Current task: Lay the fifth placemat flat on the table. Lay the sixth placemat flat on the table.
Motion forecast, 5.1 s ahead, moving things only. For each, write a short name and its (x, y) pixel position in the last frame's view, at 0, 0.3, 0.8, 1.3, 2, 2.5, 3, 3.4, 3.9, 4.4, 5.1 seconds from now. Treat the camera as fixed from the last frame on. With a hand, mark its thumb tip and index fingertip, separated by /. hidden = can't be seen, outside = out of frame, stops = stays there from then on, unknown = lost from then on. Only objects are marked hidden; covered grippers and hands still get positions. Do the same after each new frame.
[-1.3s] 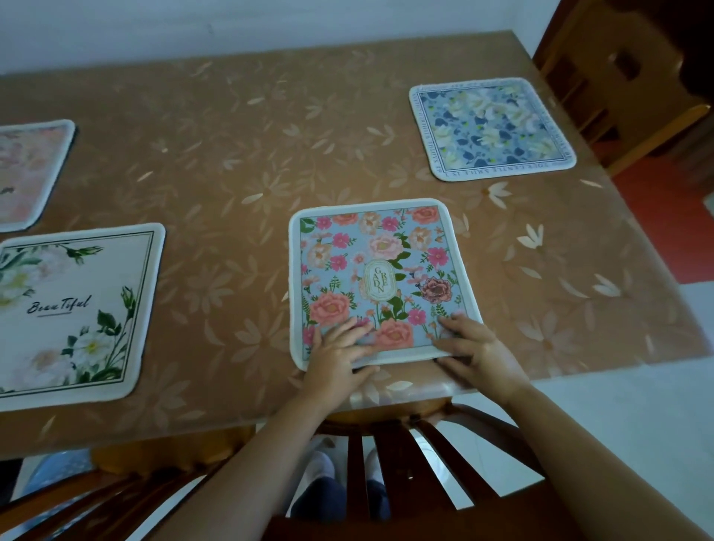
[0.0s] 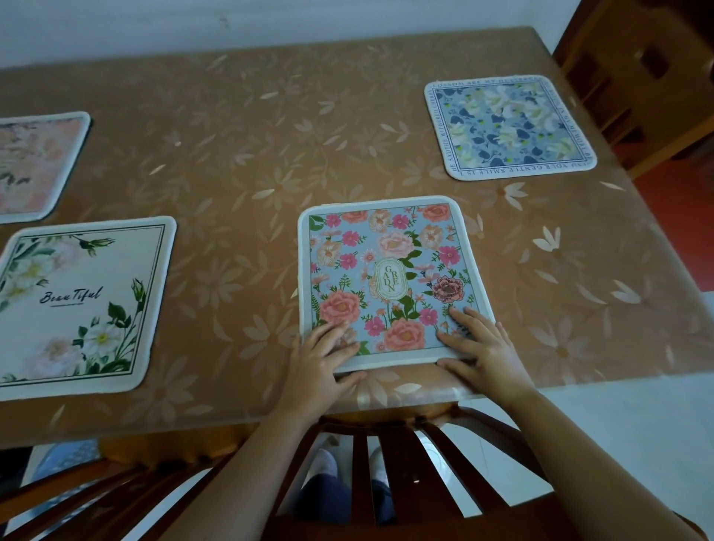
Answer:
white floral 'Beautiful' placemat: (70, 301) (70, 301) (70, 301) (70, 301) (70, 301) (70, 301) (70, 301) (71, 304) (65, 306) (60, 311) (105, 314)
left hand: (362, 374)/(355, 347) (370, 355)/(362, 322) (384, 313)/(367, 274) (385, 338)/(365, 290) (159, 427)/(160, 376) (12, 442)/(10, 399) (39, 396)/(38, 360) (58, 392)/(61, 347) (51, 389)/(55, 369) (45, 398)/(46, 384) (65, 409)/(75, 381)
right hand: (441, 366)/(441, 336) (420, 358)/(421, 318) (380, 302)/(388, 261) (387, 328)/(397, 291) (239, 414)/(248, 363) (79, 429)/(84, 375) (82, 390)/(96, 344) (89, 389)/(104, 351) (84, 390)/(90, 367) (101, 387)/(92, 380) (139, 402)/(146, 380)

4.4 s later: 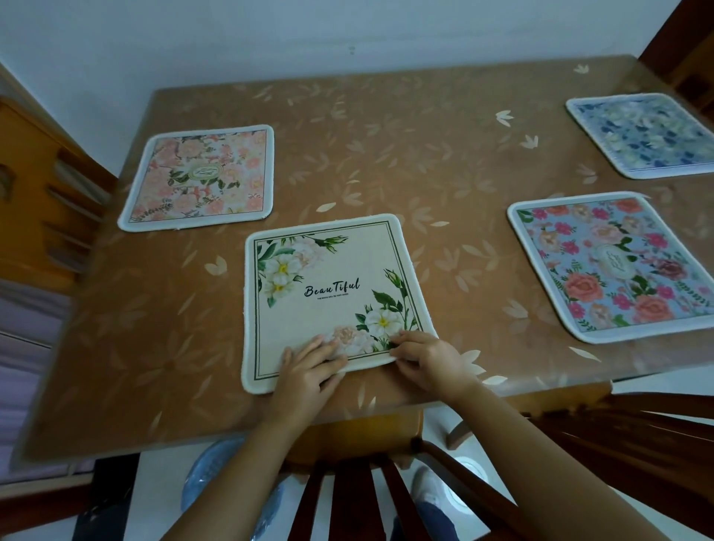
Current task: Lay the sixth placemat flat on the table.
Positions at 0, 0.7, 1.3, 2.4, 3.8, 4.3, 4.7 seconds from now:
white floral 'Beautiful' placemat: (332, 297) (372, 298) (370, 295) (369, 294) (363, 293) stops
left hand: (338, 377)/(345, 363) (362, 387)/(361, 361) (356, 377)/(341, 359) (329, 384)/(333, 374) (319, 385)/(327, 372) (329, 380)/(328, 353) (346, 361)/(334, 324)
right hand: (401, 362)/(394, 356) (435, 376)/(430, 357) (431, 373)/(428, 362) (406, 375)/(401, 352) (424, 374)/(426, 352) (416, 376)/(417, 349) (382, 359)/(393, 314)

